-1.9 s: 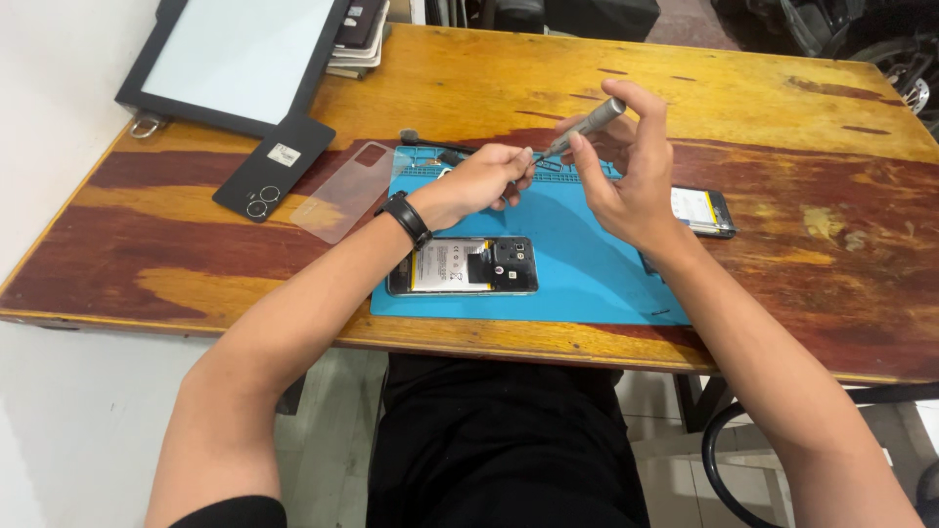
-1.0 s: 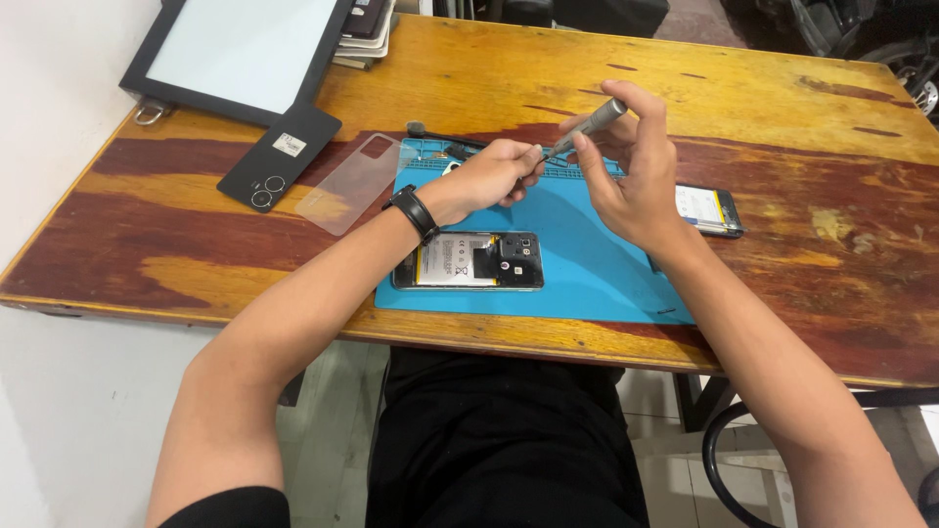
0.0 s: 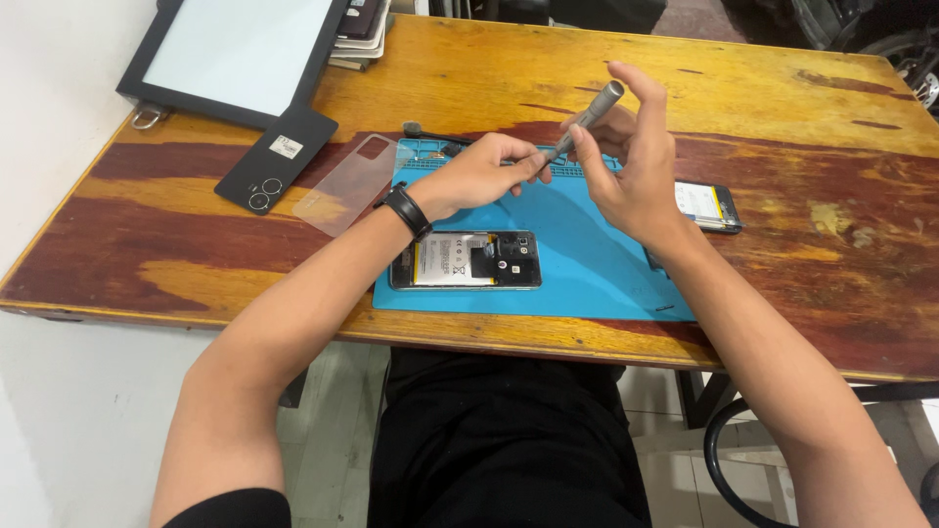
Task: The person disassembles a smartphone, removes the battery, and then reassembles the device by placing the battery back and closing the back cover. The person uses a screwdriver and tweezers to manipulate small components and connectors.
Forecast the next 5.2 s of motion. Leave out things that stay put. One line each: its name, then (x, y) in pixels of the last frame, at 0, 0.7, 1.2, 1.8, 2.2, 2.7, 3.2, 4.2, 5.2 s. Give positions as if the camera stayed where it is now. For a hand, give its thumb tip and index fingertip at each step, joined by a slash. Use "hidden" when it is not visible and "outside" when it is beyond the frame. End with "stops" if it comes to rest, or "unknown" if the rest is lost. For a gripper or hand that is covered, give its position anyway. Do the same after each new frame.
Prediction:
silver precision screwdriver: (587, 119) (583, 123) (581, 126) (585, 122) (587, 120) (588, 116) (589, 116) (580, 122) (541, 173)
left hand: (544, 159)/(545, 183) (508, 167)/(512, 170) (481, 217)/(482, 205) (528, 162)/(527, 174) (526, 143)/(519, 172) (525, 146)/(520, 171) (527, 144)/(518, 173) (532, 150)/(525, 178) (524, 165)/(526, 227)
right hand: (576, 130)/(611, 70) (573, 132)/(603, 80) (571, 135)/(599, 83) (574, 131)/(604, 80) (575, 128)/(607, 77) (575, 126)/(612, 79) (576, 125)/(610, 78) (569, 129)/(599, 82) (537, 181)/(534, 118)

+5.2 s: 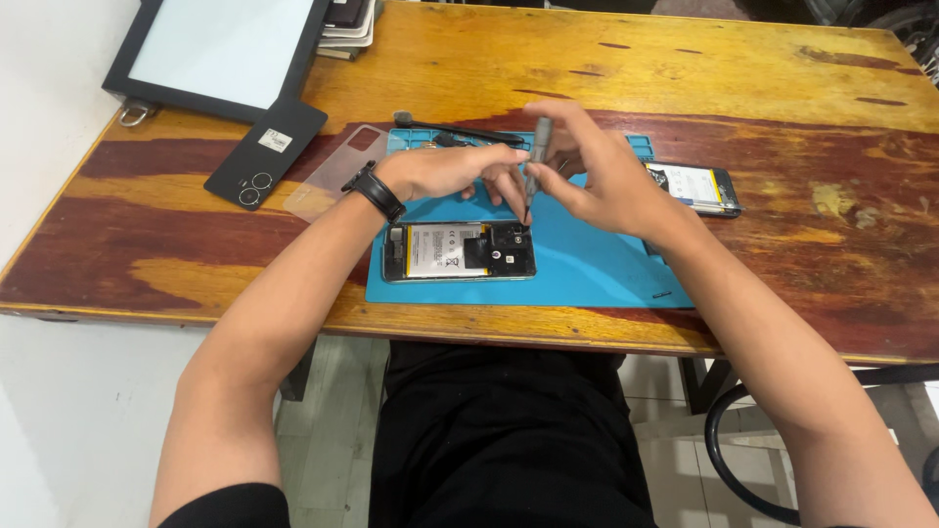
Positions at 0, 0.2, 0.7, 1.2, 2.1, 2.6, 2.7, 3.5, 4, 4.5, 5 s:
silver precision screwdriver: (536, 164) (531, 166) (526, 176) (530, 177) (529, 171) (527, 169) (527, 172) (532, 163) (593, 97) stops
left hand: (519, 157)/(523, 220) (517, 156)/(524, 220) (505, 137)/(517, 177) (480, 163)/(487, 155) (499, 166)/(490, 162) (503, 123)/(484, 130) (506, 128)/(487, 130) (519, 120)/(509, 139) (529, 120)/(525, 155) stops
right hand: (532, 172)/(528, 108) (529, 179)/(519, 116) (528, 188)/(511, 127) (540, 171)/(519, 133) (540, 162)/(523, 114) (536, 165)/(518, 114) (537, 165)/(520, 117) (530, 159)/(526, 107) (591, 101)/(621, 62) stops

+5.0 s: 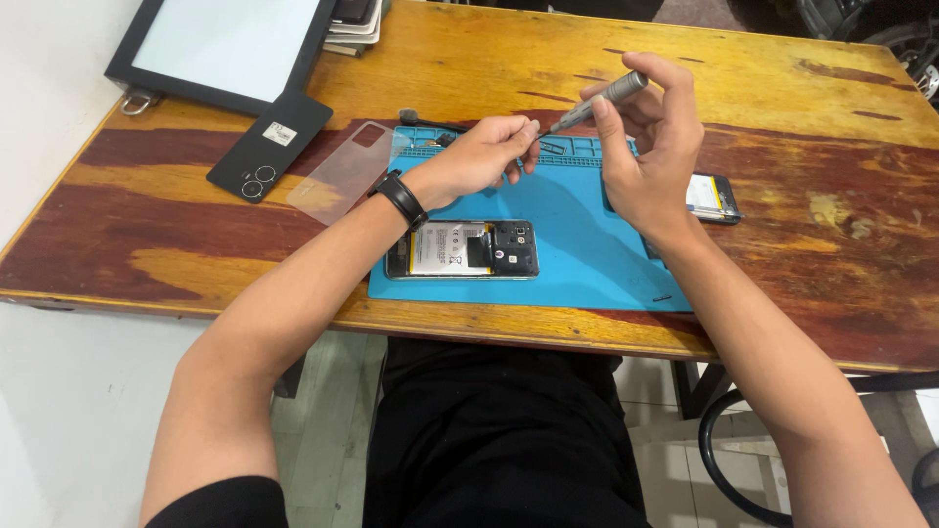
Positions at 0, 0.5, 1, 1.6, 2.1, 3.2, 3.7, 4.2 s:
silver precision screwdriver: (602, 100) (600, 99) (603, 98) (596, 109) (537, 204) (532, 217) (531, 245) (542, 218)
left hand: (535, 126)/(533, 160) (537, 126)/(532, 159) (539, 127)/(536, 162) (543, 161)/(530, 187) (542, 229)/(530, 269) (510, 270)/(525, 268) (506, 270)/(522, 267) (482, 145)/(493, 141)
right hand: (598, 102)/(630, 66) (596, 101)/(629, 65) (599, 98)/(633, 64) (595, 105)/(619, 60) (535, 201)/(518, 154) (531, 224)/(518, 187) (550, 262)/(525, 241) (565, 207)/(539, 181)

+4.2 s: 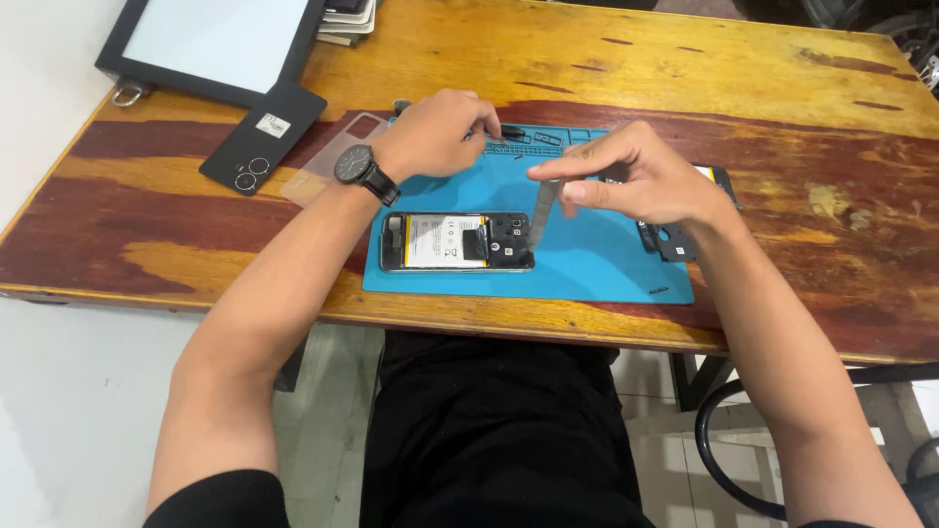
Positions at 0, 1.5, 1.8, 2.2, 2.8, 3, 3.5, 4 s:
silver precision screwdriver: (541, 213) (536, 213) (530, 208) (526, 210) (549, 162) (535, 168) (556, 179) (588, 143)
opened smartphone with exposed battery: (456, 242) (456, 242) (456, 242) (456, 242) (456, 242) (456, 242) (504, 249) (537, 248)
left hand: (482, 139)/(492, 136) (487, 160)/(474, 154) (481, 162)/(472, 153) (478, 162)/(471, 156) (476, 147)/(470, 134) (487, 118)/(472, 121) (492, 104)/(469, 134) (501, 104)/(495, 134)
right hand: (565, 202)/(539, 175) (557, 209)/(529, 170) (554, 216)/(524, 172) (539, 223)/(510, 171) (543, 160)/(512, 152) (513, 235)/(511, 195) (563, 283)/(546, 218) (581, 179)/(548, 157)

